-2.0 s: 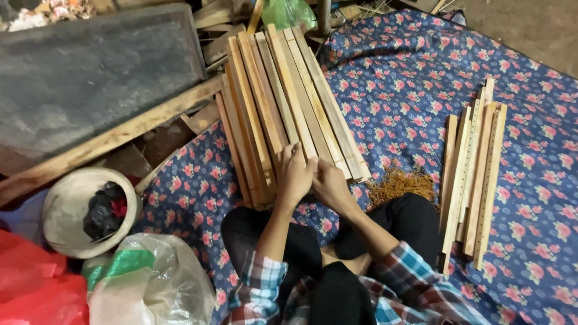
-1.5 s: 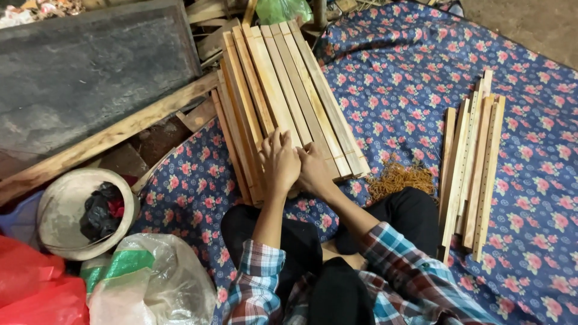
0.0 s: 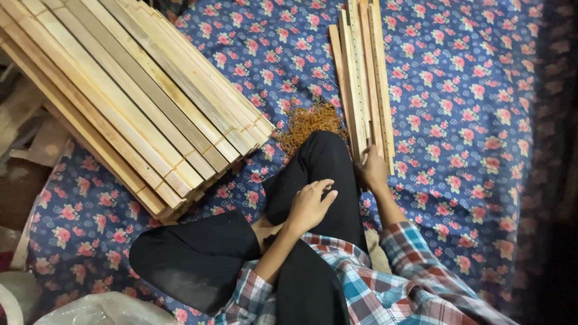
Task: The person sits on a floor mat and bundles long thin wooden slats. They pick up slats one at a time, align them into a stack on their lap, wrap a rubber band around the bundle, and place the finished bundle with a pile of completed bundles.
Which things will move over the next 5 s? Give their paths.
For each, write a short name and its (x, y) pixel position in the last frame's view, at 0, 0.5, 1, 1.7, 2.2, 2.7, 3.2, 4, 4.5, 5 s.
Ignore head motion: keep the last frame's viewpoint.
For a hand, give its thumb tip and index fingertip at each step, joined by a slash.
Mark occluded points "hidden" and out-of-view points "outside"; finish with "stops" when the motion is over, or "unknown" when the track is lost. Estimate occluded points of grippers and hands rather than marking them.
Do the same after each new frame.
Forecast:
pair of long thin wooden slats: (352, 90) (354, 85) (347, 128) (315, 149) (319, 142) (302, 162) (279, 191) (271, 218) stops
left hand: (333, 192)/(331, 182) (337, 193)/(335, 183) (349, 155)/(346, 147) (319, 164)/(320, 162) (327, 172)/(324, 164) (264, 230)/(272, 205) (238, 264)/(245, 241) (252, 253)/(252, 224) (301, 197)/(298, 170) (296, 197)/(295, 174)
right hand: (358, 163)/(366, 152) (356, 168)/(366, 154) (341, 200)/(352, 196) (351, 171)/(363, 160) (315, 202)/(329, 189) (373, 93)/(362, 89) (333, 119)/(352, 90) (327, 141)/(341, 118) (327, 146)/(342, 123) (323, 148)/(337, 124)

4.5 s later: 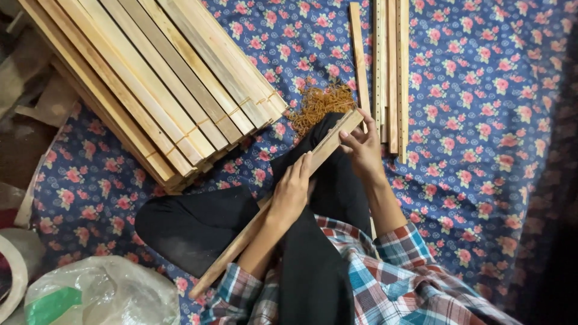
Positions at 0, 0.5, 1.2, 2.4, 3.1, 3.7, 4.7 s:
pair of long thin wooden slats: (278, 202) (276, 202) (275, 204) (260, 223) (255, 229) (255, 225) (126, 216)
tan rubber band: hidden hidden hidden (331, 88) (325, 138) (308, 184) (319, 202)
left hand: (309, 181)/(310, 153) (304, 181)/(306, 157) (326, 164)/(323, 150) (302, 165)/(304, 168) (305, 174)/(308, 173) (279, 170)/(288, 167) (288, 202)/(278, 203)
right hand: (341, 132)/(359, 110) (337, 133)/(353, 110) (336, 131)/(343, 120) (332, 91)/(335, 87) (325, 157)/(321, 127) (342, 200)/(345, 217) (321, 224)/(328, 204)

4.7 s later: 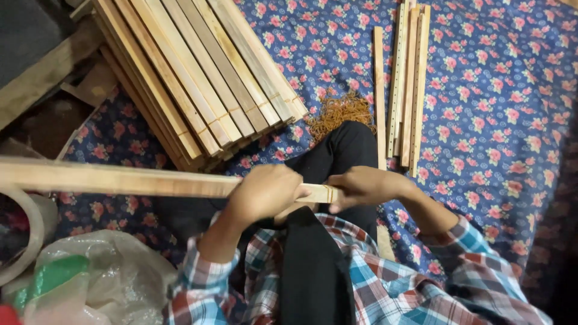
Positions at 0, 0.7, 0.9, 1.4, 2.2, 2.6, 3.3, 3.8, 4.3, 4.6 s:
pair of long thin wooden slats: (154, 181) (277, 88) (282, 92) (301, 97) (310, 107) (319, 153) (308, 170) (284, 192) (286, 194) (285, 186)
tan rubber band: (331, 194) (324, 189) (322, 191) (316, 200) (249, 230) (219, 243) (221, 252) (215, 272) hidden hidden
left hand: (303, 187)/(292, 190) (298, 100)/(294, 94) (303, 98)/(301, 97) (321, 100)/(316, 118) (314, 131)/(302, 130) (294, 196)/(273, 182) (274, 210)/(265, 199) (282, 214)/(265, 193) (331, 151)/(329, 154) (328, 150)/(327, 154)
right hand: (332, 213)/(339, 198) (310, 197)/(314, 197) (307, 199)/(314, 200) (310, 189)/(303, 189) (346, 149)/(319, 141) (394, 101)/(396, 78) (370, 109)/(372, 91) (337, 129)/(335, 119) (358, 126)/(343, 122) (346, 99)/(342, 95)

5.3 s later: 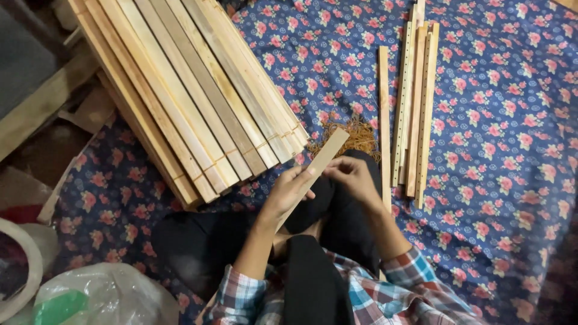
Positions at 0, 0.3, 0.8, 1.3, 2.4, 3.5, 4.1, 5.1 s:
pair of long thin wooden slats: (278, 219) (275, 229) (277, 236) (269, 257) (247, 279) (302, 135) (304, 141) (189, 90)
tan rubber band: (325, 170) (323, 180) (329, 187) (345, 168) (342, 216) (334, 230) (331, 247) hidden
left hand: (315, 171)/(315, 169) (309, 177)/(310, 173) (311, 186)/(314, 181) (318, 216)/(318, 206) (304, 248)/(308, 239) (334, 205)/(322, 175) (331, 217)/(318, 188) (237, 143)/(211, 124)
right hand: (323, 171)/(324, 167) (324, 181)/(330, 172) (349, 186)/(358, 174) (340, 184)/(351, 148) (340, 221)/(336, 197) (325, 232)/(324, 236) (316, 237)/(315, 226) (229, 154)/(234, 132)

